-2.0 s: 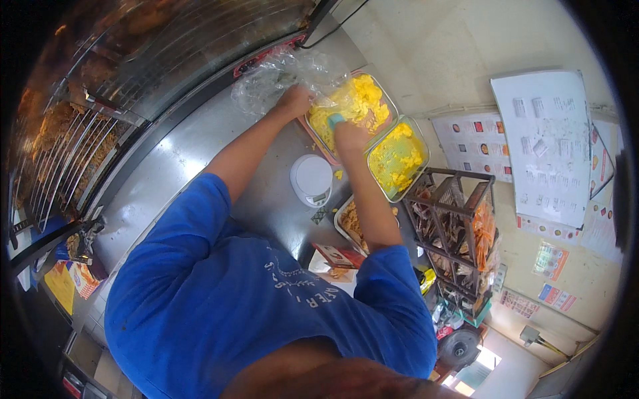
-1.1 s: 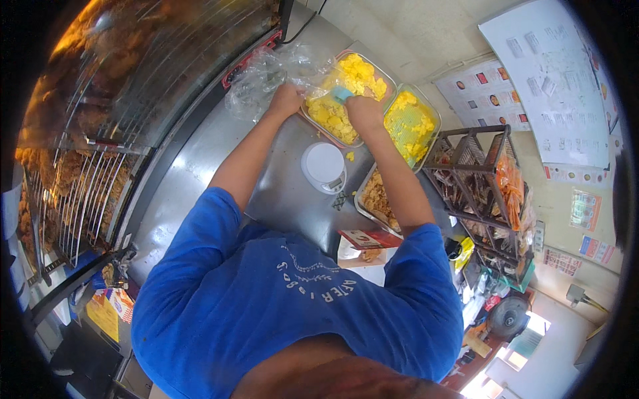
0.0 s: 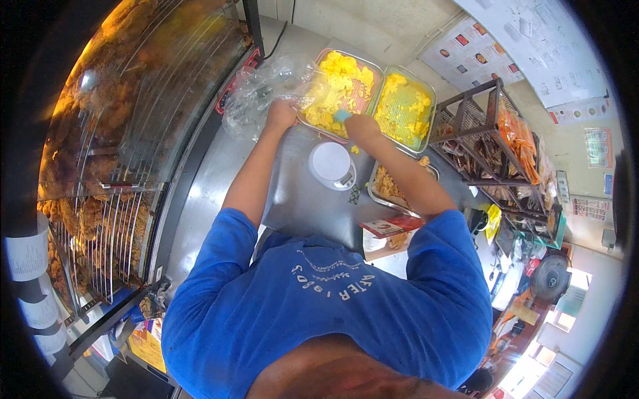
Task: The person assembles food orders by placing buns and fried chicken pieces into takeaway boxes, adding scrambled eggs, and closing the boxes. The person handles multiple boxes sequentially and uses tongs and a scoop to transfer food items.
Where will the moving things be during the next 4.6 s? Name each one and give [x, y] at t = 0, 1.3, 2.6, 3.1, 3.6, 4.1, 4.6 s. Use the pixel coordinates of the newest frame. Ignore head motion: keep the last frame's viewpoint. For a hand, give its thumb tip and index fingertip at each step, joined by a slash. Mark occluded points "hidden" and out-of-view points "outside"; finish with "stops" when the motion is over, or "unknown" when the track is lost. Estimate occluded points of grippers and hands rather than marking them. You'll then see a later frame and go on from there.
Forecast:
teal scoop: [341, 117] [333, 119] [444, 250] [397, 232] [395, 183] [327, 108] [327, 108]
portion of scrambled eggs: hidden [320, 120] [451, 250] [381, 250] stops
left hand: [296, 106]/[298, 108] [290, 113]/[294, 113] [366, 271]/[369, 253] [370, 269]/[371, 253] [351, 262]/[352, 254] [297, 195]/[296, 185] [271, 110]/[270, 106]
right hand: [353, 129]/[354, 129] [336, 119]/[342, 124] [441, 266]/[435, 263] [403, 257]/[406, 248] [412, 207]/[404, 205] [380, 193]/[386, 168] [438, 233]/[436, 226]

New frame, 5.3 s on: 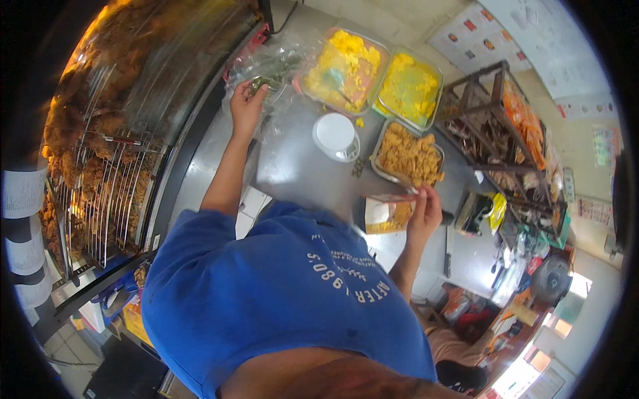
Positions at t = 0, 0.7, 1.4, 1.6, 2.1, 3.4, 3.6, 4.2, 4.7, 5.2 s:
red takeaway box: [389, 213] [389, 213] [389, 213] [389, 213] [389, 204] [369, 205] [368, 207] [380, 202] [400, 213] [400, 206]
green sauce packet: [262, 85] [489, 258] [400, 209] [400, 209] [400, 209] [400, 209] [400, 209] [400, 209] [400, 209] hidden
brown sauce packet: hidden hidden hidden hidden hidden hidden hidden [507, 230] [400, 211] [400, 211]
left hand: [266, 86]/[261, 84] [364, 210]/[368, 202] [366, 232]/[364, 223] [353, 232]/[349, 224] [363, 218]/[351, 214] [347, 221]/[337, 220] [346, 218]/[337, 214] [353, 213]/[343, 211] [371, 202]/[358, 179] [384, 188]/[372, 173]
right hand: [421, 192]/[422, 185] [473, 266]/[477, 265] [424, 208]/[425, 200] [412, 200]/[415, 192] [407, 201]/[410, 197] [491, 177]/[493, 177] [493, 179]/[493, 179] [509, 237]/[511, 236] [416, 204]/[428, 193] [405, 191]/[424, 181]

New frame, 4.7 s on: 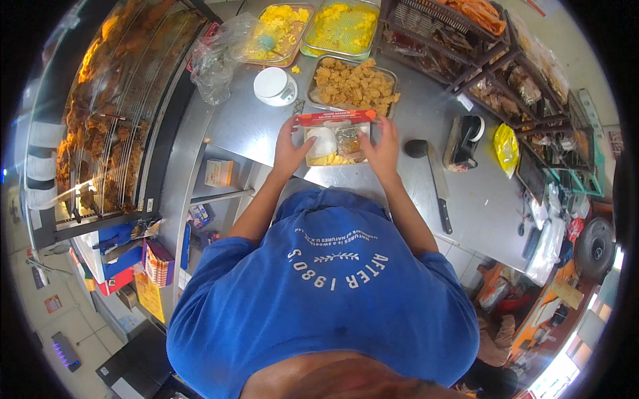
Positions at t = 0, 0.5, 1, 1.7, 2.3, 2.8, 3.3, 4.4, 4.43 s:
red takeaway box: [335, 139] [338, 134] [344, 133] [342, 149] [346, 144] [345, 143] [342, 145] [324, 160] [324, 160]
left hand: [315, 139]/[297, 118] [325, 122]/[307, 108] [310, 126]/[299, 98] [307, 161]/[310, 143] [305, 156]/[310, 134] [305, 160]/[309, 141] [309, 172]/[307, 154] [284, 158]/[284, 151] [283, 158]/[284, 152]
right hand: [363, 130]/[376, 117] [354, 123]/[374, 108] [374, 127]/[383, 102] [376, 169]/[383, 156] [354, 131]/[348, 128] [380, 137]/[370, 138] [363, 161]/[373, 152] [472, 160]/[466, 157] [472, 163]/[466, 159]

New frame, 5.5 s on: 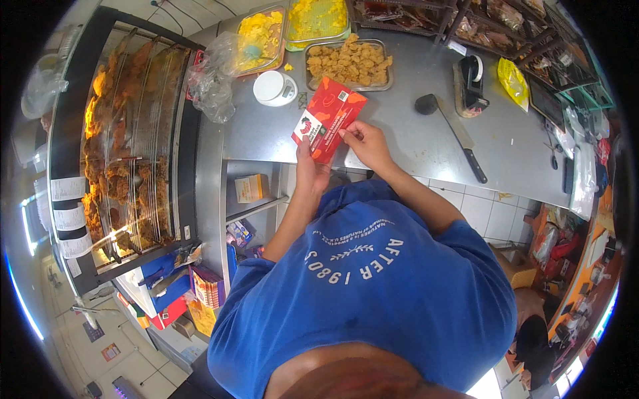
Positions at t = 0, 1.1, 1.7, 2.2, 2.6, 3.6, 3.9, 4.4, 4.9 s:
red takeaway box: [329, 119] [364, 127] stops
white order receipt: hidden [74, 206] [75, 204] [158, 109] [360, 139] [359, 131] stops
left hand: [304, 137]/[316, 130] [340, 136]/[334, 126] [82, 197]/[82, 227] [175, 131]/[174, 131] [347, 153]/[345, 153] [386, 150]/[385, 125] [382, 150]/[385, 121] [379, 150]/[382, 123] [374, 131]/[385, 117]
right hand: [342, 133]/[344, 133] [427, 119]/[427, 116] [429, 108]/[428, 106] [391, 114]/[390, 108] [370, 123]/[367, 113] [474, 97]/[483, 97] [482, 90]/[477, 93] [479, 119]/[477, 119] [403, 128]/[405, 121]

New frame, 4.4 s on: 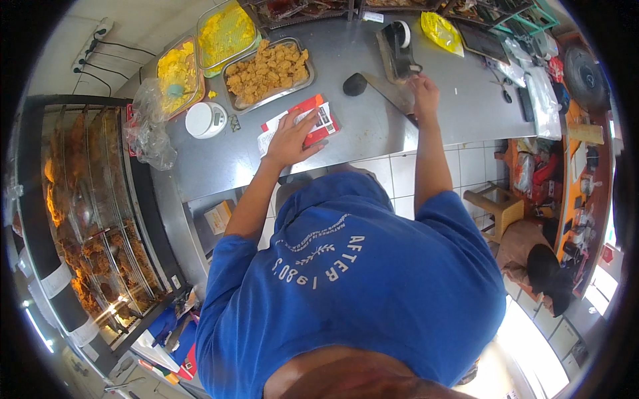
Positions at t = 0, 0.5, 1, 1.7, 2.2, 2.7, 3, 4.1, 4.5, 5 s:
purple checkered takeaway box: [211, 325] [211, 325] [211, 325] [211, 325] [211, 325] [211, 325] [211, 325] [219, 319] [216, 325] [206, 294]
left hand: [321, 145]/[317, 118] [311, 128]/[318, 111] [313, 134]/[326, 118] [293, 183]/[281, 168] [321, 301]/[322, 299] [358, 282]/[359, 280] [319, 296]/[321, 292] [222, 327]/[226, 324] [217, 332]/[218, 330] [216, 313]/[207, 314]
right hand: [416, 80]/[414, 81] [340, 116]/[340, 108] [338, 117]/[340, 113] [347, 161]/[344, 158] [317, 194]/[314, 189] [328, 205]/[328, 200] [330, 200]/[332, 196] [290, 184]/[293, 181] [275, 180]/[278, 178] [231, 224]/[233, 223]

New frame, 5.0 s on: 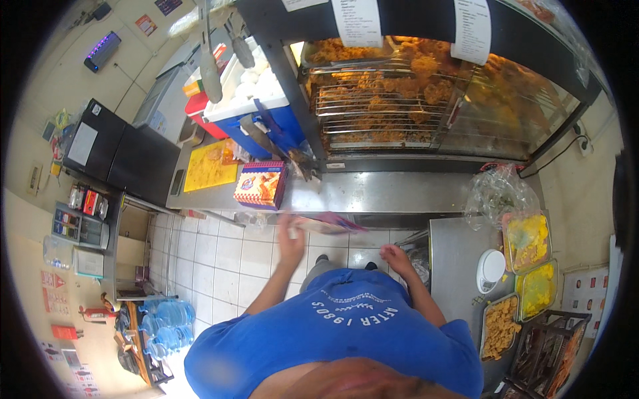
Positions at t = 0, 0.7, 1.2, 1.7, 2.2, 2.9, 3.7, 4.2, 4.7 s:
purple checkered takeaway box: [324, 223] [378, 241] [364, 227] [347, 225] [341, 232] [358, 244] [378, 182] stops
left hand: [296, 227]/[298, 217] [354, 252]/[367, 245] [353, 239]/[338, 220] [340, 228]/[327, 221] [331, 237]/[323, 223] [319, 242]/[326, 221] [329, 254]/[330, 247] [233, 101]/[236, 100] [252, 109]/[249, 97]
right hand: [382, 251]/[381, 250] [389, 228]/[397, 221] [362, 245]/[398, 209] [353, 263]/[386, 213] [360, 249]/[370, 224] [394, 247]/[392, 230] [387, 240]/[395, 232] [374, 221]/[377, 213] [345, 227]/[351, 219]

